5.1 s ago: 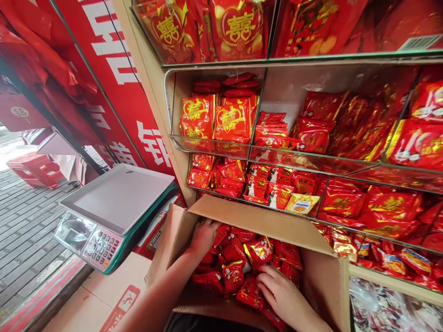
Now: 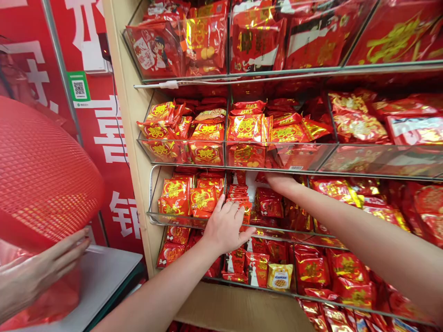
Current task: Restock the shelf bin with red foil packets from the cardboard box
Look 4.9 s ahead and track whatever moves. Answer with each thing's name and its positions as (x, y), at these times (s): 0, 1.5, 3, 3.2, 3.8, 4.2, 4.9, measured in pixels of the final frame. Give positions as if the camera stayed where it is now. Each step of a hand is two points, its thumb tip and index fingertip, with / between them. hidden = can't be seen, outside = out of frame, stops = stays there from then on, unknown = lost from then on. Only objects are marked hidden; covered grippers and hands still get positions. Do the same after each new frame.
red foil packet with gold edges: hidden (269, 205) (268, 322) (266, 319) (264, 315) (264, 318) (274, 317)
left hand: (255, 229)/(245, 209) (259, 231)/(247, 208) (249, 292)/(251, 295) (245, 290)/(248, 294) (241, 284)/(244, 300) (242, 290)/(245, 297) (252, 290)/(252, 293)

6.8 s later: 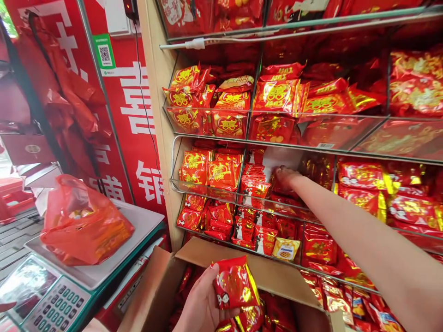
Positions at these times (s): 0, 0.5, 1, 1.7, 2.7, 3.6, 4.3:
red foil packet with gold edges: (235, 283) hidden hidden (238, 271) (253, 244) (257, 274) (265, 276)
red foil packet with gold edges: hidden (282, 180) (289, 191) (285, 198) stops
right hand: (276, 182)/(274, 174) (285, 187)/(277, 171) (285, 194)/(274, 187) (280, 191)/(282, 185) (272, 209)/(271, 217) (280, 257)/(275, 262) (287, 266)/(285, 266)

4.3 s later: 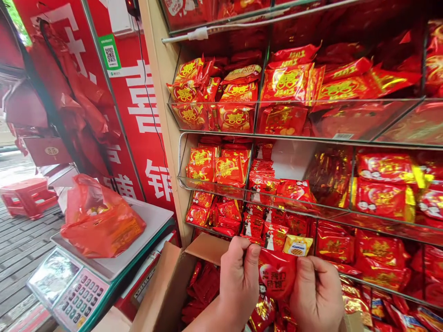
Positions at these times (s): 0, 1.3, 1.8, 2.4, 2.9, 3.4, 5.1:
red foil packet with gold edges: (277, 273) (292, 158) (280, 168) (280, 169) (280, 169) (280, 169) hidden
red foil packet with gold edges: (294, 196) (294, 196) (294, 196) (294, 196) (291, 189) (296, 223) hidden
left hand: (252, 248)/(255, 260) (241, 176)/(243, 177) (242, 176)/(243, 175) (242, 177)/(242, 176) (244, 177)/(242, 178) (296, 232)/(290, 211) (243, 200)/(248, 189)
right hand: (300, 263)/(297, 263) (298, 155)/(299, 151) (277, 163)/(280, 162) (277, 168)/(285, 171) (287, 184)/(290, 179) (309, 228)/(317, 224) unknown

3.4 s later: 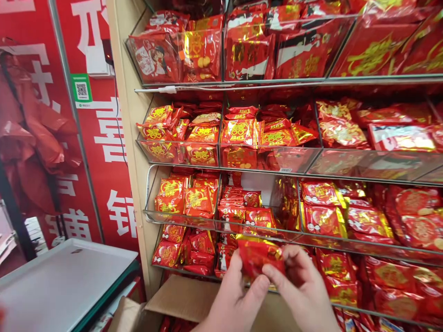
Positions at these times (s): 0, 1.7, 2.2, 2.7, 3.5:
red foil packet with gold edges: (260, 257) hidden (250, 196) stops
red foil packet with gold edges: (260, 219) (260, 219) (260, 219) (260, 219) (267, 211)
left hand: (260, 268)/(255, 244) (216, 233)/(220, 222) (213, 235)/(220, 221) (211, 237)/(220, 222) (216, 243)/(216, 221)

